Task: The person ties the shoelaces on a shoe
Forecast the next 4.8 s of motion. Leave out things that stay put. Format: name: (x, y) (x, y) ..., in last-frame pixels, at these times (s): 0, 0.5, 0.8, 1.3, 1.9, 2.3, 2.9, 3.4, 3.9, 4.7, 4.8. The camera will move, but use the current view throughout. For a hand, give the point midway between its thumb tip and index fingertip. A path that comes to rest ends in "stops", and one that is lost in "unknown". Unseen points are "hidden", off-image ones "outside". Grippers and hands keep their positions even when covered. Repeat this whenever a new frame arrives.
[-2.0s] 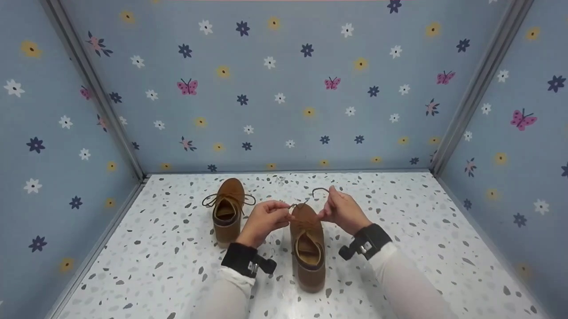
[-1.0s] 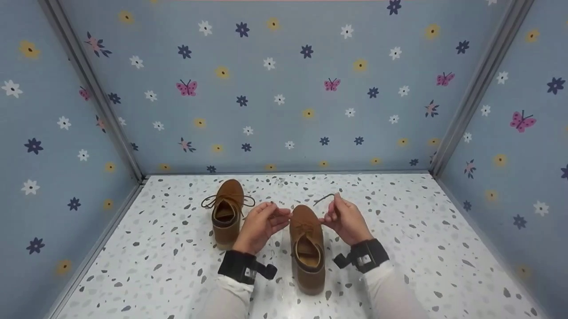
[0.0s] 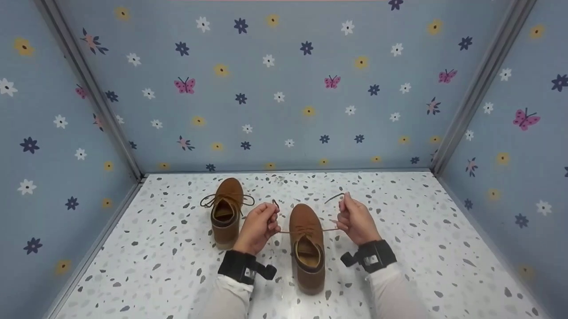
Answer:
left hand: (270, 204) (268, 205) (266, 206) (268, 208) (268, 208) (274, 211) (276, 220) (279, 228) (276, 219) (285, 216) (285, 217)
right hand: (338, 198) (340, 200) (342, 200) (342, 200) (340, 200) (337, 200) (331, 202) (331, 206) stops

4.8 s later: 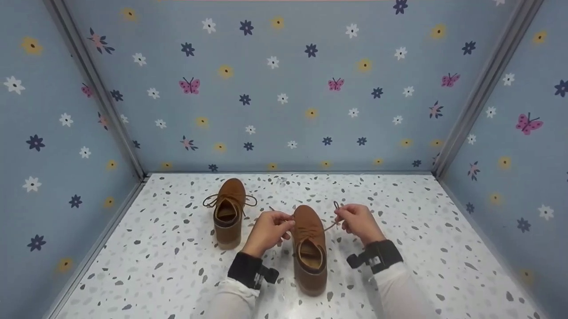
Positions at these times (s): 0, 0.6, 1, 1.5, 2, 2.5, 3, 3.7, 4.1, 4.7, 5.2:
brown shoelace: (309, 233) (309, 232) (309, 231) (308, 232) (303, 231) stops
left hand: (288, 218) (290, 220) (289, 221) (286, 222) (285, 224) (284, 222) (275, 217) (281, 223) (280, 221) (282, 222) (284, 225)
right hand: (329, 208) (312, 197) (294, 197) (309, 203) (295, 229) (291, 238) (296, 232) (301, 226) (304, 222) stops

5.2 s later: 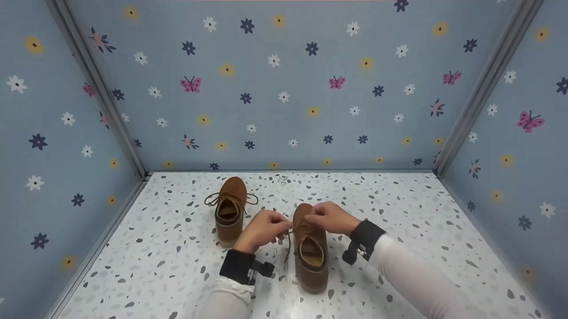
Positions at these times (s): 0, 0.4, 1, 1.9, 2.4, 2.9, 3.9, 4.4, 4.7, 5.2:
brown shoelace: (303, 228) (303, 229) (306, 232) (308, 233) (306, 233) (308, 235) (311, 238) (308, 235) stops
left hand: (285, 223) (288, 227) (296, 234) (297, 237) (293, 234) (294, 230) (299, 241) (291, 225) (293, 216) (299, 216)

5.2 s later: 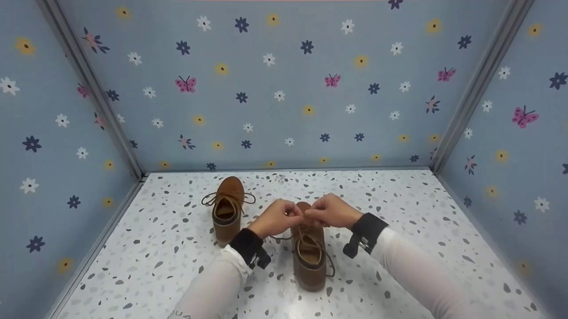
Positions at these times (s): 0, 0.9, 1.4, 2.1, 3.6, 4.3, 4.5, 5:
left hand: (296, 215) (293, 216) (293, 214) (287, 220) (284, 223) (284, 225) (285, 227) (287, 232)
right hand: (303, 214) (309, 229) (305, 241) (305, 229) (301, 224) stops

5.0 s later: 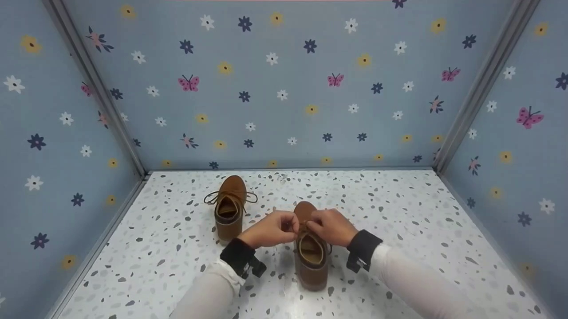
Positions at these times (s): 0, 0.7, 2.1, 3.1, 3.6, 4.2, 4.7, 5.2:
left hand: (289, 232) (293, 231) (293, 232) (288, 220) (289, 211) (295, 221) stops

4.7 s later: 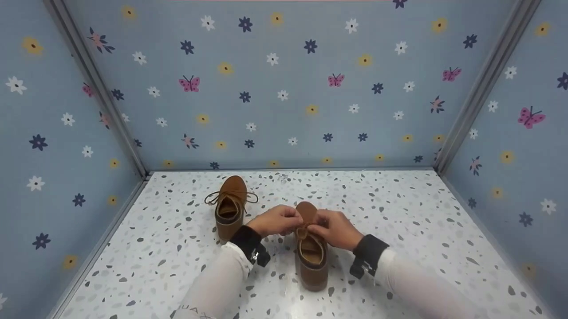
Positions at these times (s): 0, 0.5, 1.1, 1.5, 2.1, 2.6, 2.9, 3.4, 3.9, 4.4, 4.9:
left hand: (295, 221) (295, 222) (294, 223) (292, 223) (286, 220) (279, 221) (274, 223) (274, 220) (283, 215) (287, 210) (290, 201)
right hand: (305, 224) (308, 228) (301, 236) (313, 231) (322, 218) (330, 216) (333, 218) (334, 220) (327, 217) (326, 213) (322, 211)

